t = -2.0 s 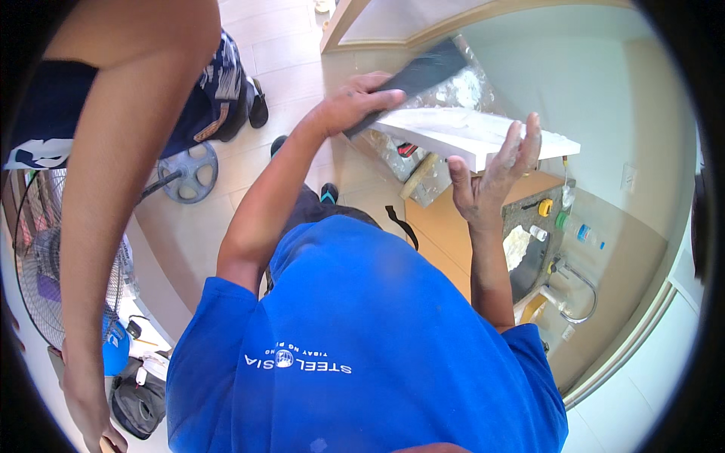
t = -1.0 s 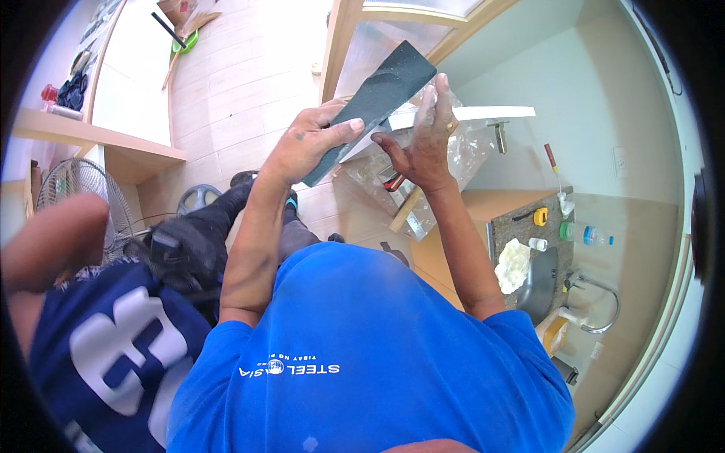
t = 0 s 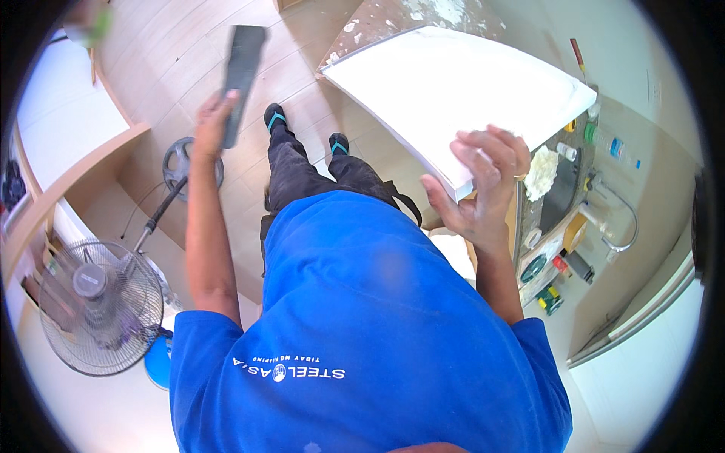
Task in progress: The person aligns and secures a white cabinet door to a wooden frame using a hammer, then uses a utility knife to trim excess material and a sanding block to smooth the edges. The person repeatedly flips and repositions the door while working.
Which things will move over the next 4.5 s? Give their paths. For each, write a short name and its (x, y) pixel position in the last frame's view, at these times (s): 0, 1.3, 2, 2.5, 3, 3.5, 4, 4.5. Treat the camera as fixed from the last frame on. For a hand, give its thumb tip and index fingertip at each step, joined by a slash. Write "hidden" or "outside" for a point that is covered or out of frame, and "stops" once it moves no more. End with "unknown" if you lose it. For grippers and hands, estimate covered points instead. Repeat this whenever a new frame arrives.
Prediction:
white cabinet door: (459, 100) (506, 85) (497, 80) (483, 87) (457, 67) (432, 57) (410, 44) (413, 43)
sanding block with black sandpaper: (240, 82) (387, 74) (439, 87) (435, 69) (439, 97) (365, 68) (334, 59) (329, 56)
left hand: (235, 92)/(238, 93) (391, 120)/(378, 97) (406, 146)/(398, 115) (420, 118)/(406, 80) (413, 139)/(402, 92) (365, 95)/(359, 77) (339, 69)/(329, 60) (339, 62)/(328, 55)
right hand: (420, 179)/(443, 150) (398, 138)/(541, 107) (396, 129)/(547, 85) (401, 133)/(534, 75) (408, 136)/(513, 80) (405, 132)/(461, 85) (417, 130)/(475, 76) (411, 127)/(468, 74)

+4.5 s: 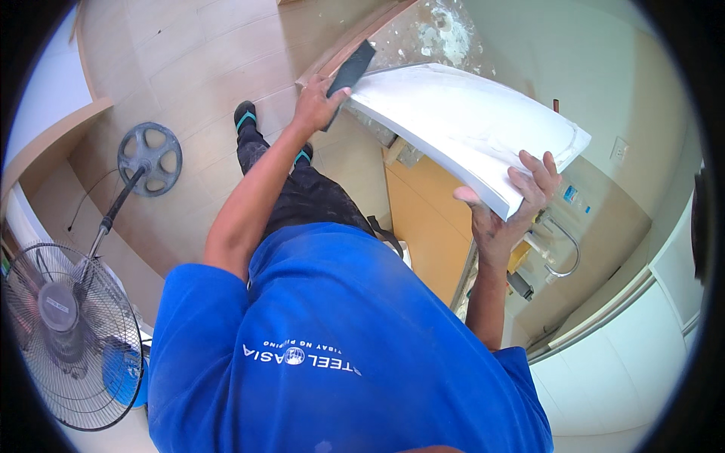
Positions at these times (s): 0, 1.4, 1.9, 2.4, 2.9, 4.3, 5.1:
white cabinet door: (476, 125) (491, 140) (496, 142) (518, 160) (497, 159) (477, 143) (475, 144)
sanding block with black sandpaper: (347, 77) (458, 173) (479, 182) (440, 122) (417, 140) (340, 115) (356, 90)
left hand: (358, 88)/(343, 74) (420, 197)/(414, 161) (456, 210)/(449, 169) (423, 146)/(412, 123) (401, 171)/(398, 138) (334, 135)/(326, 120) (351, 110)/(342, 94)
right hand: (451, 192)/(515, 172) (440, 200)/(533, 171) (446, 194)/(551, 172) (438, 188)/(554, 174) (432, 207)/(533, 183) (437, 220)/(507, 204) (438, 217)/(510, 202)

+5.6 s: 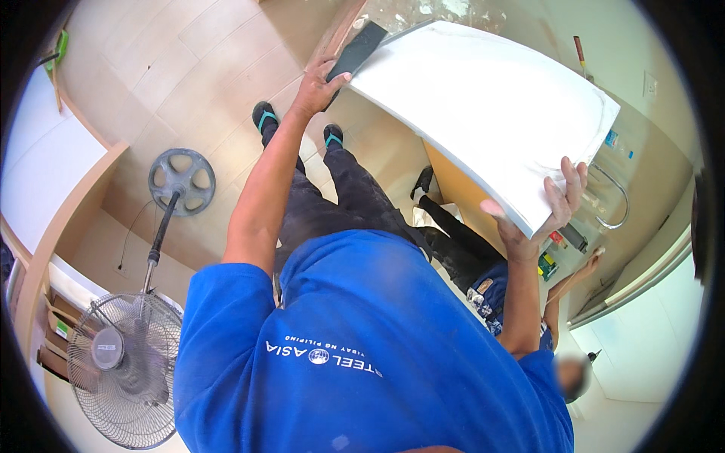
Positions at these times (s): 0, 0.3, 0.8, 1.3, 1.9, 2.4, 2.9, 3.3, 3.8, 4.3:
white cabinet door: (493, 111) (493, 112) (489, 103) (542, 113) (576, 104) (529, 78) (521, 62) (497, 51) (502, 54) (512, 78)
sanding block with black sandpaper: (353, 59) (299, 81) (331, 70) (488, 107) (566, 180) (316, 130) (266, 141) (263, 150) (267, 199) (319, 148)
left hand: (347, 77)/(339, 63) (304, 93)/(301, 89) (338, 90)/(328, 79) (463, 151)/(445, 104) (492, 164)/(461, 120) (295, 119)/(289, 119) (258, 123)/(257, 131) (230, 135)/(250, 130) (222, 199)/(240, 169) (255, 142)/(278, 123)
right hand: (478, 203)/(546, 181) (476, 198)/(550, 171) (476, 185)/(556, 150) (462, 148)/(587, 124) (452, 136)/(564, 99) (475, 107)/(466, 79) (502, 78)/(515, 39) (523, 53)/(534, 8) (514, 38)/outside (520, 63)/(541, 18)

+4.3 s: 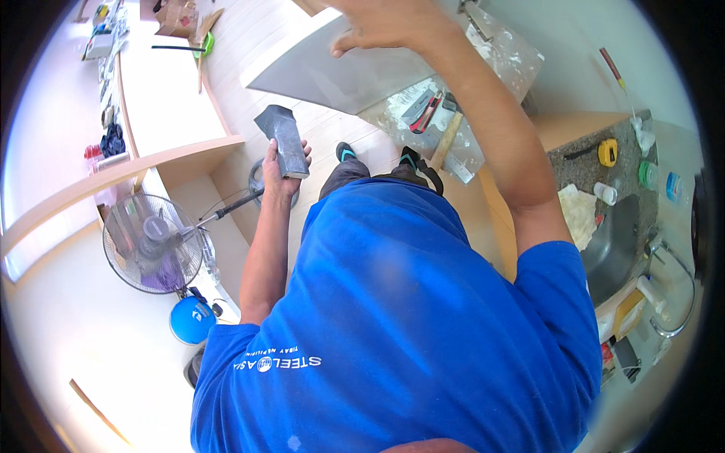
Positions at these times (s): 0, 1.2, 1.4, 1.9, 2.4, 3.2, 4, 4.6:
white cabinet door: (351, 62) (375, 51) (366, 61) (359, 59) (372, 74) (356, 59) (368, 58) (363, 73)
sanding block with black sandpaper: (285, 142) (407, 110) (424, 108) (424, 108) (424, 108) (434, 102) (261, 95) (287, 28)
left hand: (270, 139)/(294, 135) (436, 128)/(433, 109) (390, 147)/(385, 140) (314, 102)/(293, 77) (337, 138)/(281, 100) (434, 130)/(427, 103) (268, 139)/(252, 101) (287, 74)/(265, 37)
right hand: (339, 48)/(349, 7) (345, 71)/(346, 33) (355, 59)/(361, 20) (363, 67)/(378, 21) (380, 84)/(394, 43) (358, 51)/(365, 11) outside outside

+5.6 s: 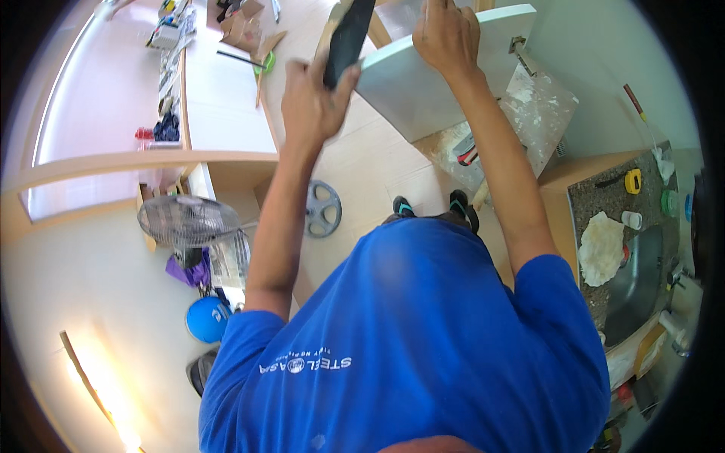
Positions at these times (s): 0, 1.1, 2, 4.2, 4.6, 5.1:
sanding block with black sandpaper: (346, 40) (306, 31) (335, 40) (344, 80) (298, 54) (309, 49)
left hand: (356, 67)/(329, 51) (327, 46)/(290, 51) (346, 64)/(310, 67) (354, 107)/(336, 76) (321, 79)/(303, 57) (334, 69)/(312, 58)
right hand: (430, 9)/outside (413, 12)/outside (417, 25)/(414, 23) (442, 18)/outside (439, 8)/outside (439, 9)/outside

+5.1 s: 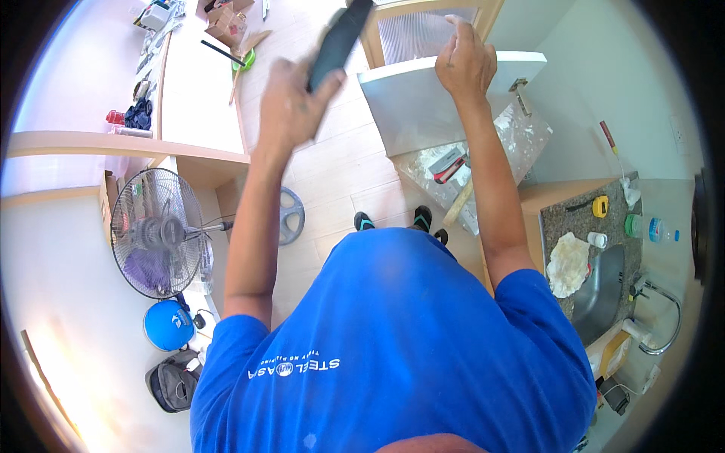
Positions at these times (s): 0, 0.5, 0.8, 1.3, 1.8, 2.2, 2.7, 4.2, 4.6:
white cabinet door: (433, 104) (439, 103) (435, 102) (433, 102) (422, 103) (418, 96) (404, 112) (449, 107) (448, 110)
sanding block with black sandpaper: (335, 50) (373, 39) (312, 80) (331, 124) (381, 65) (380, 76) (353, 151) (357, 215) (452, 195)
left hand: (350, 74)/(325, 60) (373, 63)/(356, 49) (323, 105)/(312, 93) (331, 151)/(326, 130) (375, 78)/(381, 91) (371, 98)/(378, 105) (352, 154)/(357, 164) (360, 228)/(349, 222) (442, 211)/(440, 176)
right hand: (455, 36)/(450, 15) (454, 40)/(453, 16) (459, 39)/(457, 16) (458, 44)/(456, 24) (435, 60)/(451, 28) (436, 57)/(453, 28) (392, 129)/(394, 105) (374, 117)/(371, 96) (422, 98)/(424, 74)

